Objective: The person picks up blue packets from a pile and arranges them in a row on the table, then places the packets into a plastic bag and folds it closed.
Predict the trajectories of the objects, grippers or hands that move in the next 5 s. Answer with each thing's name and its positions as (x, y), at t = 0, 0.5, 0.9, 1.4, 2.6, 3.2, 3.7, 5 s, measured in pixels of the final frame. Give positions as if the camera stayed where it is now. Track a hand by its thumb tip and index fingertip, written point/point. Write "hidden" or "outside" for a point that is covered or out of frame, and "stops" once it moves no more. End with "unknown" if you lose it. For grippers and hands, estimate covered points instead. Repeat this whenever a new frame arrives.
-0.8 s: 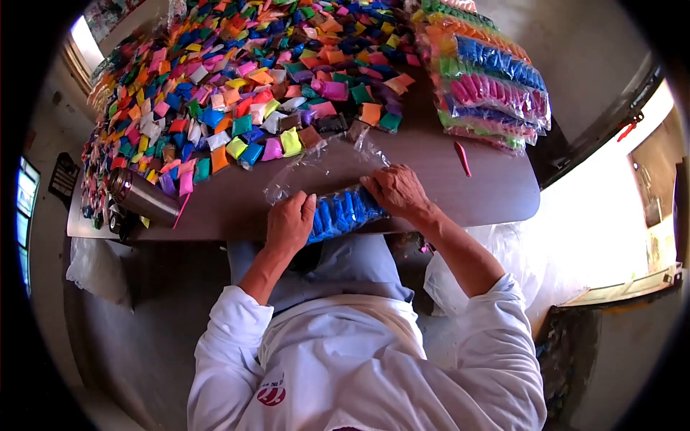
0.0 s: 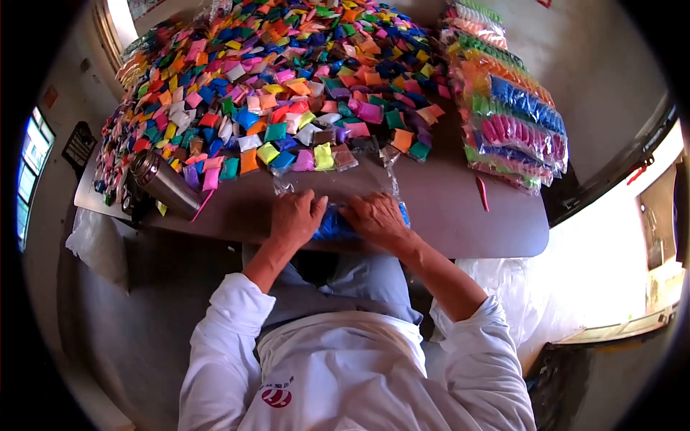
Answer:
left hand: (324, 197)/(310, 206) (323, 204)/(313, 213) (323, 207)/(313, 214) (324, 209)/(317, 204) (265, 211)/(278, 214) (279, 242)/(279, 248) (286, 249)/(290, 258) (289, 250)/(297, 258)
right hand: (347, 210)/(358, 205) (372, 188)/(381, 186) (350, 165)/(350, 153) (361, 220)/(361, 215) (361, 233)/(357, 224) (363, 227)/(359, 218) (369, 233)/(370, 218) (425, 211)/(430, 194)

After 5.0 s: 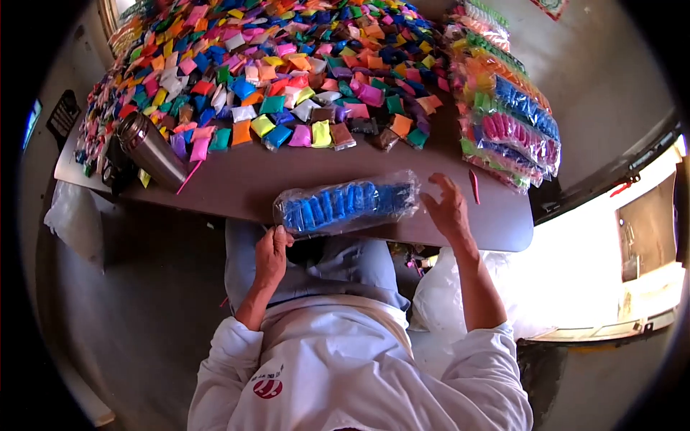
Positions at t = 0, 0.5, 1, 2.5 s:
clear plastic bag of blue packets: (347, 205) (347, 205) (346, 194) (361, 186)
left hand: (282, 228)/(288, 237) (279, 230)/(287, 243) (264, 239)/(271, 257) (299, 257)/(290, 267)
right hand: (423, 198)/(429, 182) (361, 222)/(352, 195) (365, 183)/(362, 177) (349, 180)/(359, 162)

